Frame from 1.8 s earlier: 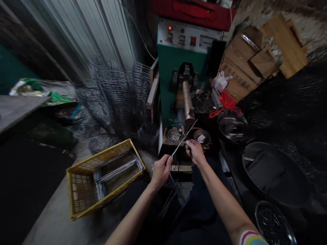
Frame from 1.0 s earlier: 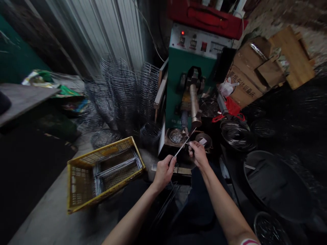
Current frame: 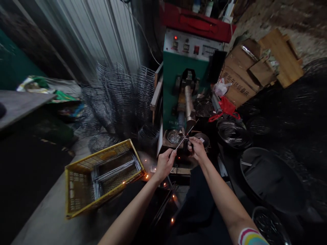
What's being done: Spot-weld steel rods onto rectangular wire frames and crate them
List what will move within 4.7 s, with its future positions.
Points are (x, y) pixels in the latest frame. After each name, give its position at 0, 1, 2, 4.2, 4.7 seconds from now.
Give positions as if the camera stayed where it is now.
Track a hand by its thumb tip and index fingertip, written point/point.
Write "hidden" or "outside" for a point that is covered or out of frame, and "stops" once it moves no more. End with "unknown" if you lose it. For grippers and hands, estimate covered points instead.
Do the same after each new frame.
rectangular wire frame: (183, 140) (177, 155) hidden hidden hidden
rectangular wire frame: hidden hidden hidden (219, 155) (191, 218)
left hand: (175, 152)/(175, 158) (165, 163)/(163, 168) (106, 197)/(105, 203) (186, 179)/(184, 181) outside/(146, 239)
right hand: (188, 138)/(190, 141) (199, 171)/(200, 173) (204, 170)/(207, 172) unknown

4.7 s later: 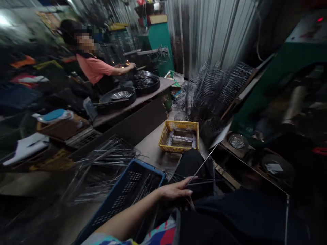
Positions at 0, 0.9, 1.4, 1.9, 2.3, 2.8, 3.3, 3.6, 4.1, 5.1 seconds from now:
rectangular wire frame: (239, 197) (240, 179) (249, 184) (256, 190) (251, 184) (254, 182) (258, 180) (260, 180) (259, 165) (260, 120)
straight steel rod: hidden (250, 178) (273, 196) (244, 175) (265, 185) (252, 173) (256, 173) (257, 174) (259, 163) (261, 118)
left hand: (193, 194)/(199, 178) (202, 178)/(196, 163) (209, 181)/(203, 165) (214, 185)/(207, 167) (212, 181)/(204, 165) (214, 182)/(205, 164) (216, 181)/(208, 163) (216, 180)/(209, 162) (221, 172)/(215, 154) (236, 128)/(228, 119)

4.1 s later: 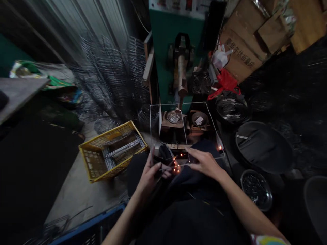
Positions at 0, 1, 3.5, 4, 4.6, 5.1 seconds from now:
rectangular wire frame: (185, 133) (171, 96) hidden (185, 125) (179, 122) (177, 119)
straight steel rod: (184, 132) (171, 93) hidden hidden hidden hidden
left hand: (163, 163)/(153, 149) (157, 113)/(148, 106) unknown
right hand: (190, 164)/(185, 147) (183, 110)/(185, 102) (263, 186)/(261, 184) (244, 165)/(241, 168) (182, 122)/(182, 127) (180, 118)/(180, 123)

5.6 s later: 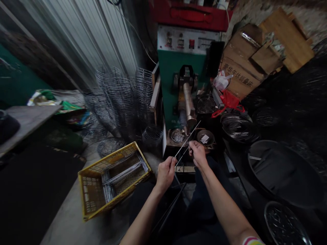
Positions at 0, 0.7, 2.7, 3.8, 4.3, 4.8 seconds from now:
rectangular wire frame: (186, 142) (184, 141) (83, 183) hidden hidden hidden
rectangular wire frame: hidden hidden hidden hidden (172, 193) (164, 194)
left hand: (175, 159)/(177, 164) (176, 155)/(178, 160) (61, 197)/(75, 192) unknown
right hand: (189, 142)/(190, 145) (189, 139)/(190, 143) (202, 186)/(202, 183) (258, 167)/(257, 168) unknown

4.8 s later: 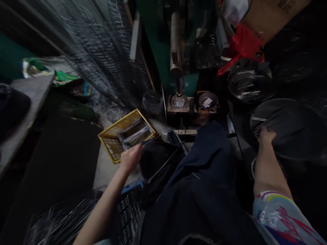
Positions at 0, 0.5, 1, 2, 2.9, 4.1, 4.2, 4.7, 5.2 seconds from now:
rectangular wire frame: (159, 148) (153, 120) (167, 155) (160, 149) (185, 147) (182, 141) (182, 140) (182, 136) (181, 126)
straight steel rod: hidden hidden hidden (165, 140) (187, 139) (183, 136) (183, 135) (184, 133) (183, 124)
left hand: (144, 148)/(141, 151) (121, 153)/(126, 148) (144, 176)/(141, 163) (136, 184)/(130, 169) (155, 172)/(151, 157) (151, 171)/(147, 155) (151, 170)/(147, 154) (152, 166)/(148, 151) (155, 156)/(149, 141)
right hand: (263, 125)/(260, 125) (275, 126)/(273, 124) (251, 137)/(254, 131) (185, 187)/(173, 175) (196, 175)/(188, 164) (193, 176)/(183, 165) (193, 175)/(183, 164) (193, 171)/(183, 160) (191, 158)/(185, 146)

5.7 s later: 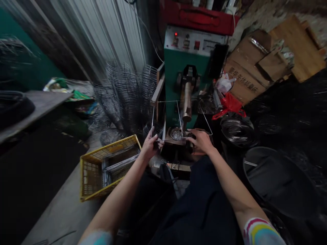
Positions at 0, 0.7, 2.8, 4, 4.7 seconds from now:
rectangular wire frame: (180, 120) (178, 115) (189, 153) (180, 142) (180, 137)
left hand: (159, 135)/(154, 128) (159, 128)/(154, 123) (177, 158)/(177, 160) (165, 153)/(166, 157) (166, 147)/(168, 152)
right hand: (187, 139)/(187, 130) (186, 131)/(187, 126) (273, 217)/(272, 222) (182, 141)/(183, 145) (182, 136)/(185, 141)

